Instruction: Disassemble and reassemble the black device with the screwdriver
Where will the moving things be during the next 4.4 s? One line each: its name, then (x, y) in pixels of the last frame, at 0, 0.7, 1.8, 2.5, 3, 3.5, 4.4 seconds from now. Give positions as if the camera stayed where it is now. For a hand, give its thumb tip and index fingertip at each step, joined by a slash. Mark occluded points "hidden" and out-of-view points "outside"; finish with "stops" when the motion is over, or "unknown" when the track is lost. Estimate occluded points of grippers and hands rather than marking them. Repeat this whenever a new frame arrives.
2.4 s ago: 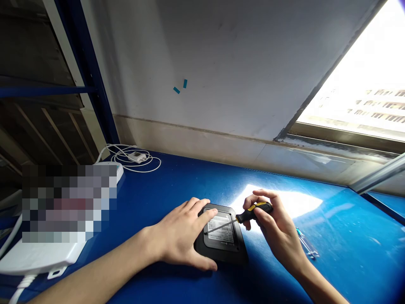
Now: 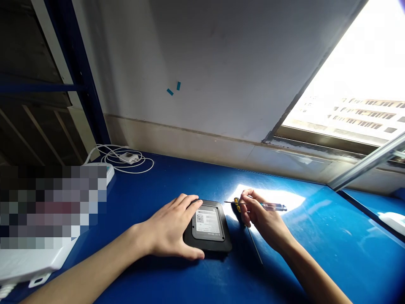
black device cover with label: (208, 225) (201, 213) (201, 213) (205, 220) (206, 225) (203, 225) (199, 224)
small screwdriver with clear blue handle: (261, 205) (253, 211) (244, 213) (259, 212) (252, 213) (248, 210) (288, 213)
left hand: (204, 261)/(204, 204) (193, 240)/(195, 194) (195, 244)/(197, 195) (193, 248)/(198, 197) (196, 258)/(203, 203) (191, 257)/(201, 203) (186, 246)/(198, 199)
right hand: (243, 194)/(242, 202) (254, 189)/(250, 209) (233, 191)/(239, 218) (261, 195)/(262, 215) (248, 191)/(257, 213) (233, 189)/(249, 210) (278, 202)/(275, 210)

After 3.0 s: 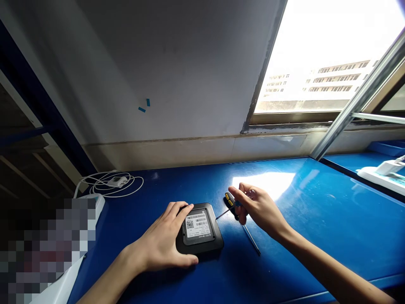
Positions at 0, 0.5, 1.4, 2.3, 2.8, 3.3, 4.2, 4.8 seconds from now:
black device cover with label: (199, 228) (198, 229) (196, 229) (196, 229) (198, 234) (199, 234) (189, 227) (197, 216)
small screwdriver with clear blue handle: (236, 205) (233, 204) (275, 196) (254, 198) stops
left hand: (196, 263)/(196, 207) (192, 264)/(194, 208) (187, 253)/(191, 205) (190, 257)/(191, 206) (192, 265)/(195, 206) (190, 263)/(198, 209) (181, 251)/(187, 201) (181, 254)/(180, 195)
right hand: (228, 187)/(242, 204) (214, 188)/(232, 204) (259, 188)/(261, 195) (209, 198)/(210, 209) (207, 201)/(204, 203) unknown

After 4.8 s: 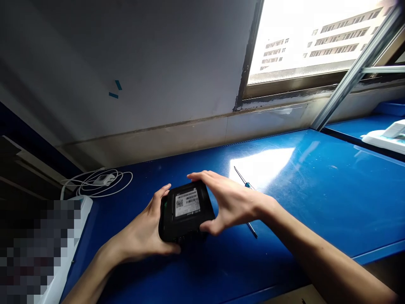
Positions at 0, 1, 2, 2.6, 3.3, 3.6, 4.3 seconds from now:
black device cover with label: (187, 207) (198, 178) (205, 176) (198, 173) (192, 192) (191, 188) (185, 189)
black device base with green circuit board: (167, 221) (160, 215) (153, 225) stops
left hand: (175, 246)/(169, 186) (153, 239)/(155, 187) (205, 196)/(214, 159) (215, 197)/(198, 145) (187, 212)/(178, 175) (184, 212)/(173, 173) (180, 216)/(168, 163)
right hand: (203, 228)/(187, 178) (207, 194)/(205, 154) (206, 199)/(207, 142) (203, 211)/(198, 153) (209, 214)/(198, 165) (207, 208)/(198, 160) (200, 213)/(196, 162)

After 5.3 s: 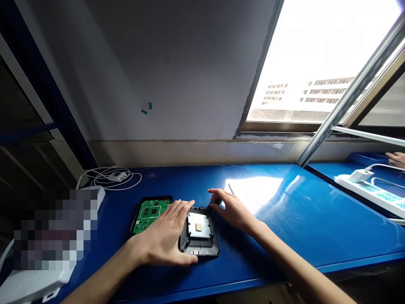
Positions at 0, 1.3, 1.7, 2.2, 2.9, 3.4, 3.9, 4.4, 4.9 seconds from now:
black device cover with label: (199, 231) (206, 235) (189, 195) (177, 180) (216, 256) (216, 254) (214, 251) (204, 231) (203, 230)
black and yellow screwdriver: (216, 203) (223, 184) (231, 174) (213, 191) (220, 179) (213, 182) (214, 181) (220, 187) (217, 188)
tiny dark screw: hidden hidden (208, 229) (213, 223) (199, 194) (189, 192) (194, 198) stops
left hand: (194, 262)/(196, 204) (208, 268)/(202, 216) (192, 212)/(184, 180) (180, 196)/(167, 171) (214, 291)/(212, 230) (220, 287)/(212, 228) (217, 279)/(210, 226) (202, 254)/(198, 225) (201, 253)/(198, 225)
right hand: (212, 203)/(206, 193) (218, 187)/(227, 170) (228, 171)/(239, 158) (209, 186)/(211, 171) (217, 177)/(229, 168) (210, 184)/(222, 174) (212, 183)/(222, 170) (218, 185)/(222, 168) (214, 188)/(217, 172)

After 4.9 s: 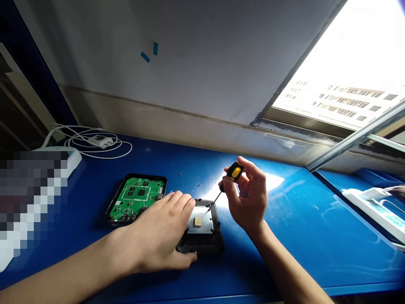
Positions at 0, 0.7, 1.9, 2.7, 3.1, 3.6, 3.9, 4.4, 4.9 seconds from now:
black and yellow screwdriver: (227, 181) (233, 188) (232, 190) (231, 188) (230, 193) (230, 191) (230, 190) (231, 192) (227, 189)
left hand: (193, 254)/(193, 218) (195, 255)/(194, 217) (197, 259)/(196, 212) (192, 258)/(197, 210) (192, 259)/(198, 212) (191, 257)/(198, 211) (191, 257)/(198, 209) (191, 260)/(197, 212) (193, 258)/(196, 215)
right hand: (225, 180)/(238, 160) (233, 176)/(247, 171) (233, 180)/(244, 172) (239, 179)/(242, 165) (235, 181)/(236, 172) (237, 180)/(238, 171) (240, 180)/(239, 172) (246, 182)/(240, 175) (242, 178)/(237, 170)

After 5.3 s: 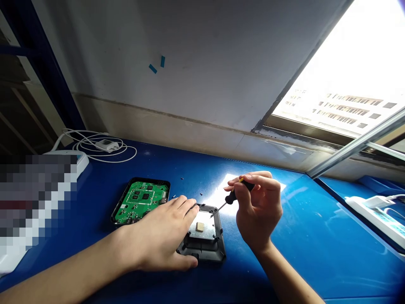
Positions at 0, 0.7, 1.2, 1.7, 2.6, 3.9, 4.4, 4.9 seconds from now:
black and yellow screwdriver: (233, 196) (234, 196) (235, 196) (234, 196) (233, 195) (232, 194) (236, 193) (247, 195)
left hand: (196, 265)/(199, 220) (196, 265)/(200, 214) (195, 267)/(199, 218) (196, 266)/(200, 217) (194, 268)/(209, 221) (191, 266)/(207, 221) (186, 262)/(206, 219) (184, 251)/(202, 217)
right hand: (236, 183)/(243, 180) (253, 186)/(242, 175) (255, 187)/(244, 177) (252, 187)/(244, 176) (250, 186)/(243, 179) (238, 187)/(240, 174) (232, 186)/(240, 169) (242, 190)/(256, 167)

